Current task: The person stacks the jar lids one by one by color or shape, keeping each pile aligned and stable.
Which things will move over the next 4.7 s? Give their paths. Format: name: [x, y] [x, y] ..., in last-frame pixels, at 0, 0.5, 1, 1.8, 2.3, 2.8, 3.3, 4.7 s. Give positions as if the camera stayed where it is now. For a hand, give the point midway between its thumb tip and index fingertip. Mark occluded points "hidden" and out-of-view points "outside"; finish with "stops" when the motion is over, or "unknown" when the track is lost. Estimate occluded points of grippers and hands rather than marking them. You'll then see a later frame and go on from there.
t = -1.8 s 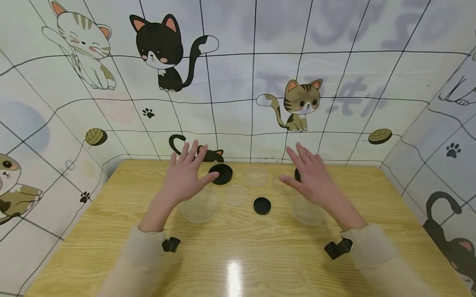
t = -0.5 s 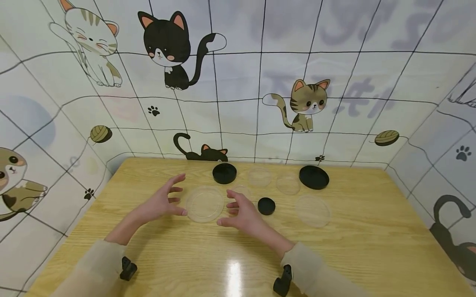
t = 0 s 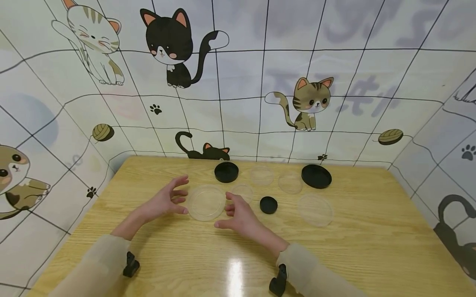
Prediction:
largest clear plastic lid: [206, 202] [202, 203] [202, 205] [202, 207] [213, 213] [230, 226] [239, 236] [247, 234]
left hand: [190, 193] [189, 198] [190, 203] [188, 208] [198, 213] [213, 225] [221, 235] [226, 235]
right hand: [223, 208] [220, 207] [220, 209] [220, 210] [233, 214] [249, 227] [257, 237] [264, 234]

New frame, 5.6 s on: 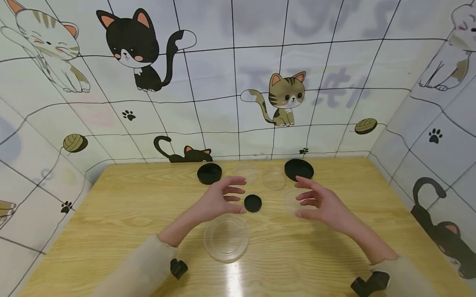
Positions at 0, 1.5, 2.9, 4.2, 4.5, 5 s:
large clear plastic lid: [298, 204] [301, 203] [300, 204] [241, 208] [227, 220] [223, 231]
left hand: [248, 195] [288, 200] [292, 205] [230, 211] [216, 223] [211, 234]
right hand: [298, 196] [315, 201] [314, 205] [257, 208] [243, 219] [238, 229]

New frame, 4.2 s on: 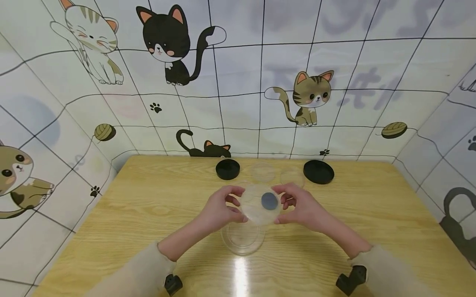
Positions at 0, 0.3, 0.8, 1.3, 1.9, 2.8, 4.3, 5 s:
large clear plastic lid: [260, 205] [245, 215] [241, 226] [240, 228] stops
left hand: [249, 206] [235, 217] [229, 228] [228, 230] [227, 223] [253, 170] [259, 167] [261, 172]
right hand: [276, 205] [262, 216] [256, 225] [255, 227] [256, 223] [279, 168] [275, 169] [275, 172]

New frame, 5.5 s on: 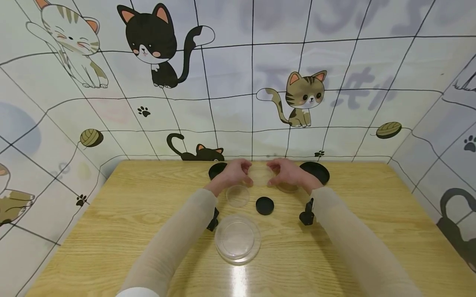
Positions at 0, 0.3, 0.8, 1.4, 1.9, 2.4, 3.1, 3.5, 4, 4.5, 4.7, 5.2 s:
medium clear plastic lid: [260, 173] [261, 172] [259, 180] [244, 214] [235, 231] [233, 233] stops
left hand: [256, 174] [255, 171] [251, 179] [235, 214] [225, 233] [224, 236] [225, 236] [225, 233] [233, 210] [271, 181] [279, 174] [281, 166]
right hand: [270, 174] [271, 172] [270, 179] [258, 214] [247, 231] [246, 234] [246, 234] [246, 232] [262, 209] [292, 187] [302, 183] [309, 187]

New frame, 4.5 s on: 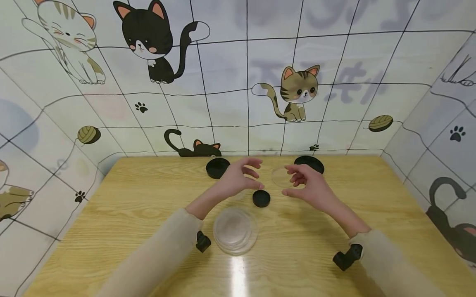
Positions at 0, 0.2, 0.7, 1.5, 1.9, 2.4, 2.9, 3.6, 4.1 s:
small clear plastic lid: [283, 177] [283, 177] [283, 177] [283, 177] [283, 177] [283, 177] [280, 173] [245, 191] [228, 212]
left hand: [266, 174] [275, 168] [277, 160] [277, 169] [278, 173] [278, 176] [275, 171] [238, 192] [221, 214]
right hand: [287, 180] [297, 176] [304, 181] [299, 182] [295, 180] [294, 182] [293, 176] [259, 194] [242, 214]

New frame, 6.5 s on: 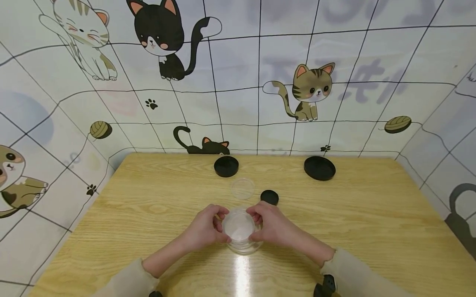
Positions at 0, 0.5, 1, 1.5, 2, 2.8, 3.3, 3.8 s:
smallest clear plastic lid: [243, 188] [243, 188] [243, 188] [243, 188] [242, 187] [242, 188] [243, 183] [241, 208]
left hand: [232, 228] [231, 225] [230, 187] [235, 187] [235, 188] [238, 189] [237, 185] [234, 210]
right hand: [252, 227] [252, 222] [257, 182] [255, 184] [253, 187] [253, 187] [254, 182] [253, 208]

